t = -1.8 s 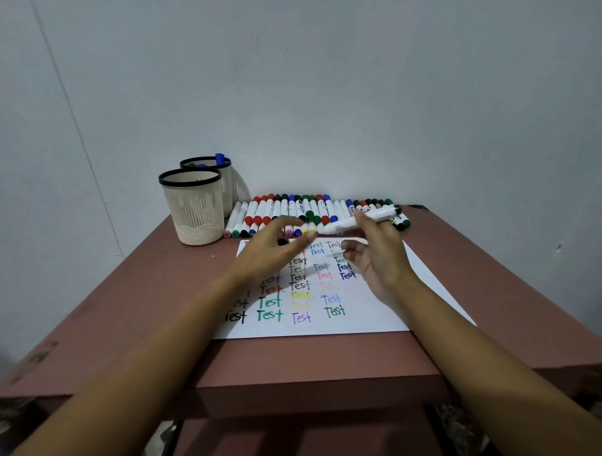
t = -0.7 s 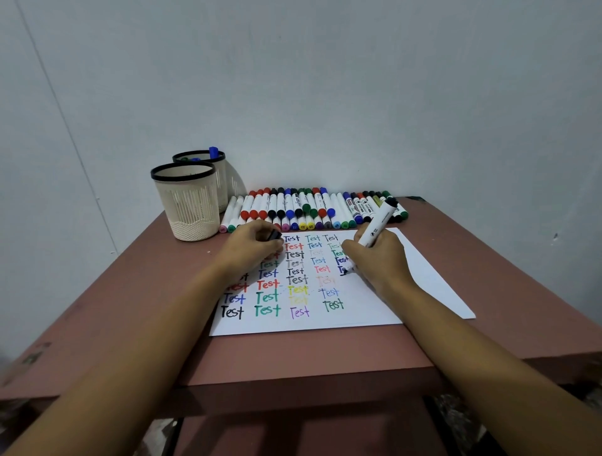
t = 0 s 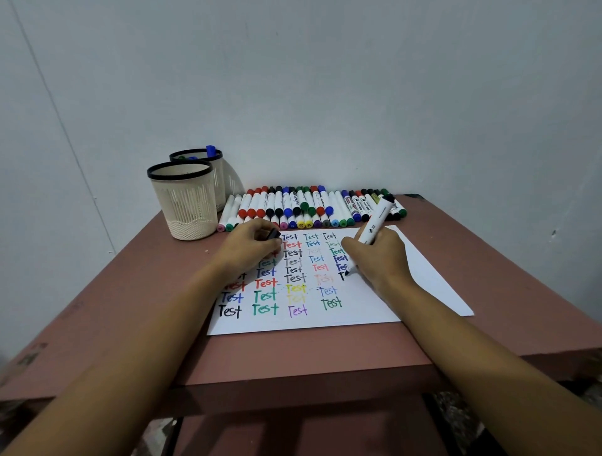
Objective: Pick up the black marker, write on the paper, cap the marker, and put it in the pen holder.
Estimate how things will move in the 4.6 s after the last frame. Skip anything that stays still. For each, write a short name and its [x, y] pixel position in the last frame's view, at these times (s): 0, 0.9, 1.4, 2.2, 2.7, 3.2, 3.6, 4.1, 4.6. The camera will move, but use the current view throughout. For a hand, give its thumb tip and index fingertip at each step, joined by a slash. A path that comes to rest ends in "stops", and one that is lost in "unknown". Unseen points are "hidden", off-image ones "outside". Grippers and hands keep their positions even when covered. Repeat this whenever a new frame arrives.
black marker: [372, 229] [373, 226] [371, 225] [375, 220] [347, 221] [347, 219] [342, 219] [259, 161] [191, 132]
black marker cap: [272, 234] [272, 234] [271, 234] [286, 237] [302, 237] [304, 235] [303, 232] [233, 143] [178, 101]
left hand: [282, 236]/[280, 225] [283, 238]/[282, 226] [282, 236]/[281, 225] [291, 238]/[299, 222] [308, 240]/[312, 228] [314, 235]/[321, 243] [311, 232]/[320, 234] [245, 149]/[244, 146] [179, 108]/[170, 101]
right hand: [346, 240]/[356, 245] [351, 237]/[358, 244] [354, 236]/[362, 245] [352, 209]/[354, 223] [325, 217]/[324, 221] [324, 219]/[323, 223] [321, 218]/[320, 222] [318, 244]/[320, 234] [315, 250]/[313, 238]

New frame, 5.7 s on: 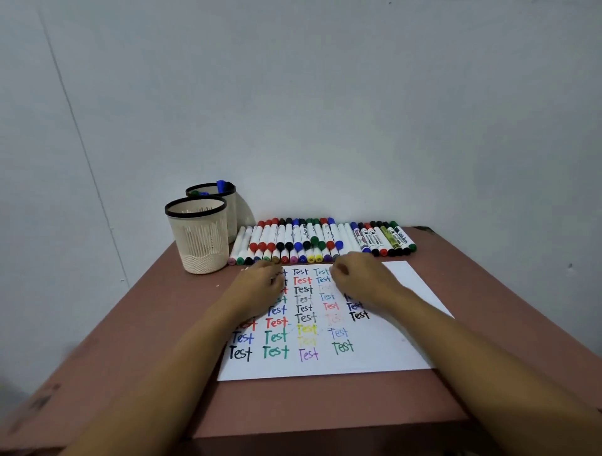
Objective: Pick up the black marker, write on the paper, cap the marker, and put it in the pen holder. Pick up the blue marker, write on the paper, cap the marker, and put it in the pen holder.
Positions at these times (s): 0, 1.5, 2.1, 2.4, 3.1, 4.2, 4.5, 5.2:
blue marker: [335, 233] [341, 268] [345, 270] [345, 269] [401, 272] [385, 279] [394, 275] [392, 275]
blue marker cap: hidden [306, 280] [311, 287] [307, 287] hidden [282, 274] stops
left hand: [281, 273]/[282, 271] [318, 281]/[313, 281] [331, 284]/[323, 290] [335, 283]/[336, 275] [272, 255]/[288, 248] [291, 278]/[285, 267] stops
right hand: [332, 267]/[335, 280] [347, 258]/[349, 265] [339, 260]/[337, 272] [341, 260]/[338, 274] [361, 262]/[373, 276] [358, 289]/[377, 299] [364, 279]/[376, 290] [369, 282]/[383, 294]

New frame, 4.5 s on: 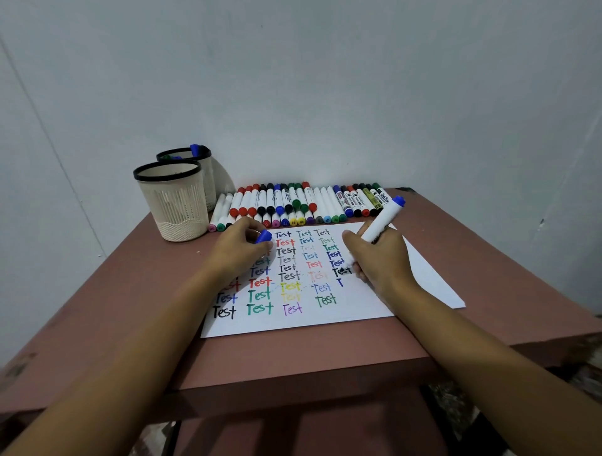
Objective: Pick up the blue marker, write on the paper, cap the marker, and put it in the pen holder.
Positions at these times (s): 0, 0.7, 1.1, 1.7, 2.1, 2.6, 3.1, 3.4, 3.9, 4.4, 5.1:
blue marker: [375, 228] [373, 229] [371, 229] [374, 228] [378, 227] [359, 204] [330, 216] [332, 215] [325, 216] [231, 152] [194, 150]
blue marker cap: [264, 236] [265, 237] [265, 237] [266, 237] [268, 239] [282, 238] [294, 234] [297, 233] [291, 222] [207, 124] [194, 150]
left hand: [273, 239]/[267, 228] [273, 240]/[268, 228] [273, 241]/[269, 231] [274, 241]/[270, 231] [275, 241]/[275, 230] [288, 240]/[289, 224] [302, 239]/[302, 225] [307, 233]/[309, 230] [302, 225]/[303, 224] [219, 132]/[205, 117] [184, 141]/[181, 132]
right hand: [346, 234]/[358, 244] [351, 237]/[364, 247] [352, 238]/[363, 248] [359, 235]/[369, 247] [361, 234]/[371, 244] [334, 206]/[333, 212] [311, 212]/[311, 220] [311, 211]/[317, 225] [311, 207]/[311, 218] [313, 248]/[312, 240] [312, 241]/[308, 230]

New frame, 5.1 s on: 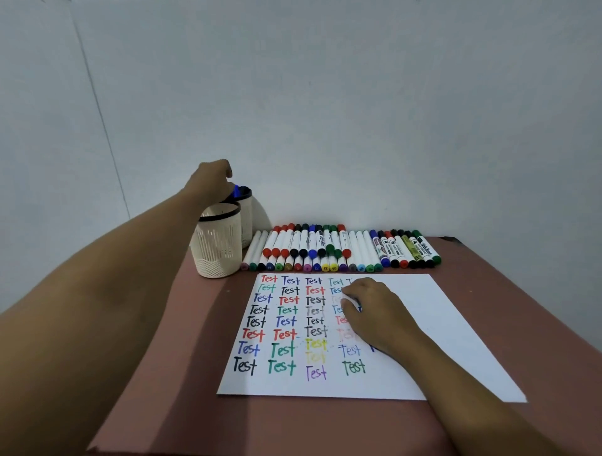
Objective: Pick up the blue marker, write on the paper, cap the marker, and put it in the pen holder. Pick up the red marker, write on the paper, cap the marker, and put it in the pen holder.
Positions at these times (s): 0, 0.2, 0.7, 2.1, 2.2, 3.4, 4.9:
red marker: [344, 241] [344, 241] [344, 241] [345, 266] [347, 278] [348, 278] [412, 309]
red marker cap: hidden hidden hidden [310, 266] hidden hidden [293, 283]
left hand: [228, 183]/[227, 175] [245, 182]/[242, 171] [297, 280]/[297, 269] [309, 280]/[311, 250] [319, 289]/[323, 257] [344, 288]/[351, 293] [300, 284]/[302, 276]
right hand: [343, 293]/[339, 280] [344, 294]/[340, 281] [339, 293]/[339, 282] [385, 259]/[379, 262] [380, 273]/[373, 278] [339, 268]/[336, 283] [381, 315]/[401, 329]

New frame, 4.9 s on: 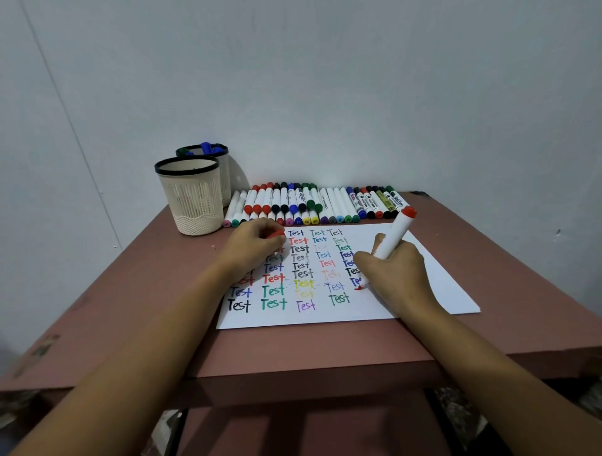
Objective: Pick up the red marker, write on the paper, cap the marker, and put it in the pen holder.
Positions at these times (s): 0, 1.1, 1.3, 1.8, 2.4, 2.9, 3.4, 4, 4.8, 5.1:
red marker: [388, 244] [392, 242] [396, 241] [402, 240] [398, 241] [410, 232] [366, 208] [343, 213] [335, 212] [264, 147]
red marker cap: [277, 233] [277, 235] [277, 236] [276, 235] [276, 235] [284, 238] [296, 232] [306, 229] [299, 215] [234, 129]
left hand: [284, 233]/[285, 227] [286, 235]/[287, 227] [285, 234]/[286, 226] [285, 234]/[286, 227] [286, 234]/[287, 227] [292, 235]/[294, 225] [306, 235]/[307, 223] [314, 230]/[316, 222] [307, 215]/[310, 216] [247, 133]/[243, 131]
right hand: [361, 254]/[379, 262] [367, 251]/[382, 262] [370, 248]/[383, 262] [374, 247]/[387, 260] [374, 247]/[383, 260] [364, 218]/[377, 240] [341, 207]/[342, 209] [322, 208]/[332, 226] [334, 201]/[325, 210] [325, 234]/[322, 242]

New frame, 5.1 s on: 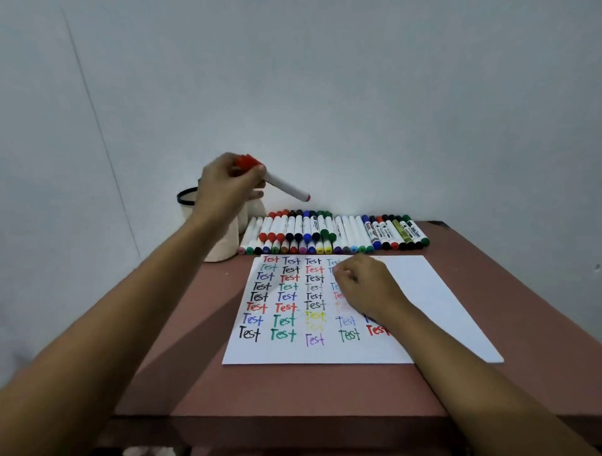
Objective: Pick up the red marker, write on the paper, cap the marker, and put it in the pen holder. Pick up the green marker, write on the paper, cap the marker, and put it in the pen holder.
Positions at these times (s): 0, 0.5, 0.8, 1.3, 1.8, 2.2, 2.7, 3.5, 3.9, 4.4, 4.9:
red marker: [276, 181] [206, 156] [228, 177] stops
red marker cap: [248, 164] [197, 132] [229, 177] stops
green marker: [330, 225] [330, 225] [330, 225] [330, 225] [330, 225] [330, 225] [340, 214] [337, 262] [343, 257] [373, 250] [417, 275]
green marker cap: hidden hidden hidden hidden hidden hidden [324, 213] [304, 272] [307, 272] [280, 260] [275, 253]
left hand: [260, 165]/[257, 164] [200, 137]/[189, 125] [212, 161]/[210, 157] [284, 215]/[287, 212] [286, 260]/[288, 255] [286, 262]/[287, 256] [279, 251]/[280, 245] [321, 269]/[317, 261] [331, 269]/[328, 268] [305, 246]/[301, 237] [276, 256]/[285, 242]
right hand: [336, 264]/[333, 271] [332, 269]/[327, 270] [330, 268]/[325, 266] [325, 272]/[324, 264] [335, 231]/[341, 237] [338, 229]/[342, 230] [355, 214]/[355, 224] [345, 242]/[346, 258] [331, 247]/[330, 263] [362, 239]/[359, 244] [371, 277]/[390, 289]

